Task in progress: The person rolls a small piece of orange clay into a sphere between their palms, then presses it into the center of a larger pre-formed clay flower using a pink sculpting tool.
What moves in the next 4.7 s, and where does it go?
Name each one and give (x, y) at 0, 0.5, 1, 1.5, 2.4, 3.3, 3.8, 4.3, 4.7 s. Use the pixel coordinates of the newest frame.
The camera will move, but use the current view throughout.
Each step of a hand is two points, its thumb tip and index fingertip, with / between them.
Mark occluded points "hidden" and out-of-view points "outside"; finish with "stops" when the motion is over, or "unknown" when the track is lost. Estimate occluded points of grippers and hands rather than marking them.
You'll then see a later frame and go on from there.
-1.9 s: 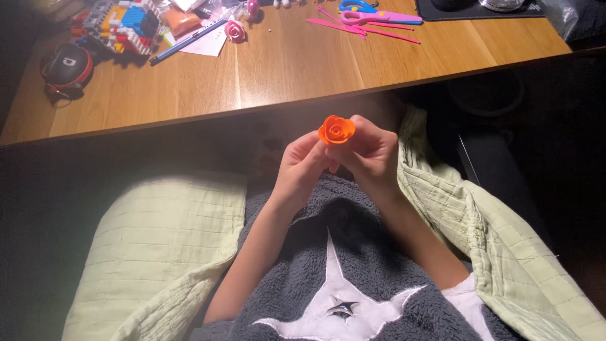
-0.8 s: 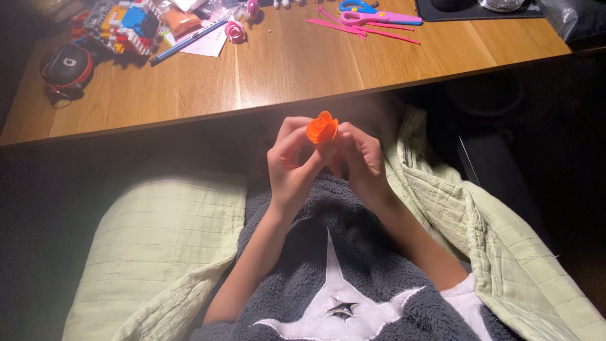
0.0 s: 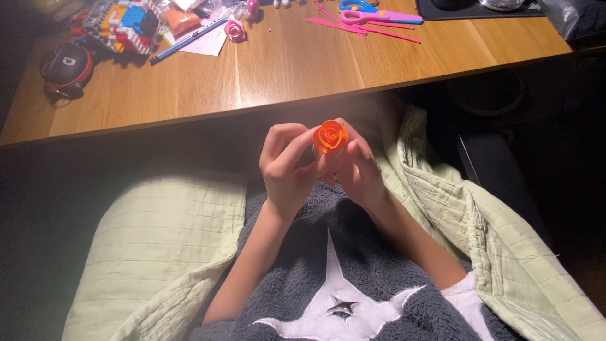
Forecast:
orange clay rose: (329, 136) (334, 142) (336, 149) (303, 62) (299, 66) (298, 71) stops
clear zip bag of orange clay: hidden hidden hidden outside outside outside outside (293, 65) (331, 117)
left hand: (330, 142)/(322, 129) (335, 145)/(324, 129) (336, 147)/(327, 134) (306, 75)/(292, 67) (289, 81)/(288, 64) outside outside (263, 87)/(266, 76) (304, 133)/(305, 119)
right hand: (355, 144)/(317, 137) (357, 137)/(316, 135) (353, 135)/(320, 134) (369, 118)/(339, 120) (369, 116)/(336, 115) (369, 113)/(341, 121) (363, 117)/(335, 125) (366, 115)/(352, 111) (364, 120)/(366, 114)

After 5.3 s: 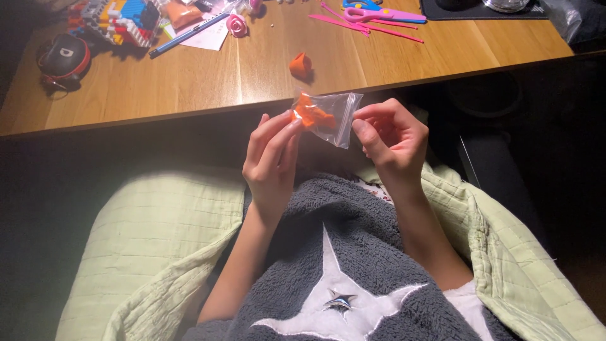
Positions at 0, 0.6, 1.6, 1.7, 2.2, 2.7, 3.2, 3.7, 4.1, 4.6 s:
clear zip bag of orange clay: (325, 117) (323, 118) (330, 128) (330, 127) (327, 128) (322, 128) (264, 101) (178, 53) (174, 59) (174, 59)
small piece of orange clay: hidden hidden hidden hidden hidden (336, 129) (355, 116) (354, 114) (346, 122) (330, 129)
left hand: (297, 130)/(300, 118) (296, 133)/(302, 122) (307, 141)/(319, 136) (308, 141)/(320, 135) (306, 139)/(314, 131) (294, 135)/(303, 129) (241, 113)/(237, 106) (165, 67)/(159, 56) (175, 78)/(162, 58) (334, 139)/(340, 123)
right hand: (356, 121)/(356, 116) (347, 124)/(349, 113) (323, 130)/(326, 127) (325, 131)/(329, 131) (329, 133)/(332, 131) (329, 135)/(327, 134) (356, 117)/(347, 115) (368, 115)/(346, 108) (354, 117)/(341, 122) (345, 127)/(320, 150)

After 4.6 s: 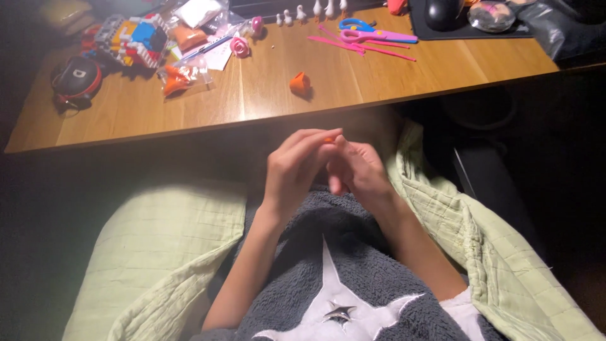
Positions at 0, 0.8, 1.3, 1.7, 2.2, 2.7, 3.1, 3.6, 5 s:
left hand: (333, 149)/(338, 135) (308, 135)/(314, 120) (329, 145)/(322, 111) (313, 139)/(312, 108) (300, 132)/(299, 117) (284, 130)/(289, 112) (287, 132)/(305, 113) (284, 127)/(318, 110) (303, 124)/(356, 108)
right hand: (344, 138)/(320, 161) (411, 61)/(412, 40) (336, 132)/(323, 131) (326, 145)/(325, 135) (294, 175)/(304, 153) (283, 186)/(298, 107) (297, 188)/(320, 100) (297, 214)/(306, 114) (310, 164)/(334, 92)

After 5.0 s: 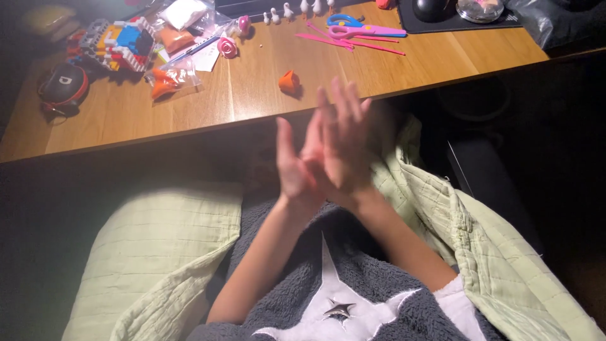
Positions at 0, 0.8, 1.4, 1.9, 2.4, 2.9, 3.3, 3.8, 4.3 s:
left hand: (291, 124)/(343, 105) (258, 120)/(313, 102) (283, 126)/(339, 120) (312, 151)/(323, 114) (320, 146)/(342, 139) (318, 145)/(339, 140) stops
right hand: (298, 164)/(319, 91) (280, 171)/(300, 106) (273, 180)/(287, 113) (300, 158)/(298, 169) outside (372, 11)/outside (376, 8)/(379, 1) (371, 5)/outside outside

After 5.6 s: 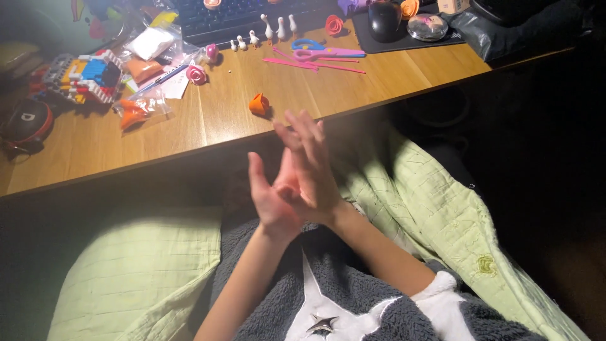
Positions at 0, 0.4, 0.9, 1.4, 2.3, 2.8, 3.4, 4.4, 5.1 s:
left hand: (250, 148)/(300, 122) (252, 155)/(292, 129) (230, 151)/(290, 119) (254, 142)/(286, 115) (268, 111)/(296, 84) (262, 122)/(289, 89) (249, 122)/(303, 96) (267, 142)/(319, 120) (306, 155)/(319, 126)
right hand: (279, 196)/(283, 125) (284, 203)/(281, 121) (280, 197)/(286, 114) (266, 219)/(264, 131) (266, 147)/(267, 83) (256, 171)/(242, 94) (256, 217)/(243, 138) (254, 203)/(251, 133) (281, 170)/(279, 159)

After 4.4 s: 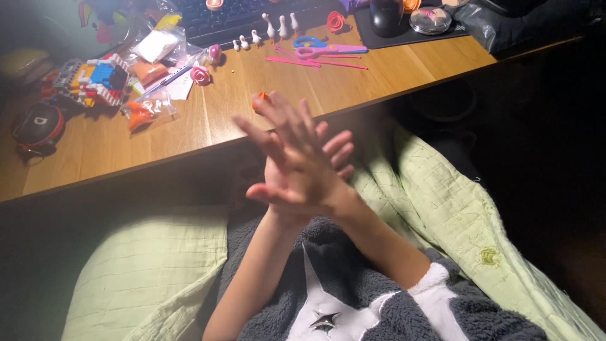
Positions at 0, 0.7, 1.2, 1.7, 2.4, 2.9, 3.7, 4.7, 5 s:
small piece of orange clay: hidden hidden (291, 176) (286, 170) (278, 159) (297, 143) stops
left hand: (266, 140)/(317, 117) (305, 152)/(318, 124) (277, 143)/(309, 129) (269, 147)/(295, 132) (259, 138)/(296, 117) (283, 148)/(288, 128) (294, 151)/(291, 140) (298, 153)/(288, 134) (296, 152)/(286, 132)
right hand: (254, 200)/(250, 132) (280, 168)/(277, 157) (317, 169)/(313, 176) (282, 169)/(278, 156) (278, 167)/(280, 153) (293, 151)/(298, 138) (300, 146)/(297, 142) (300, 143)/(296, 139) (296, 146)/(295, 137)

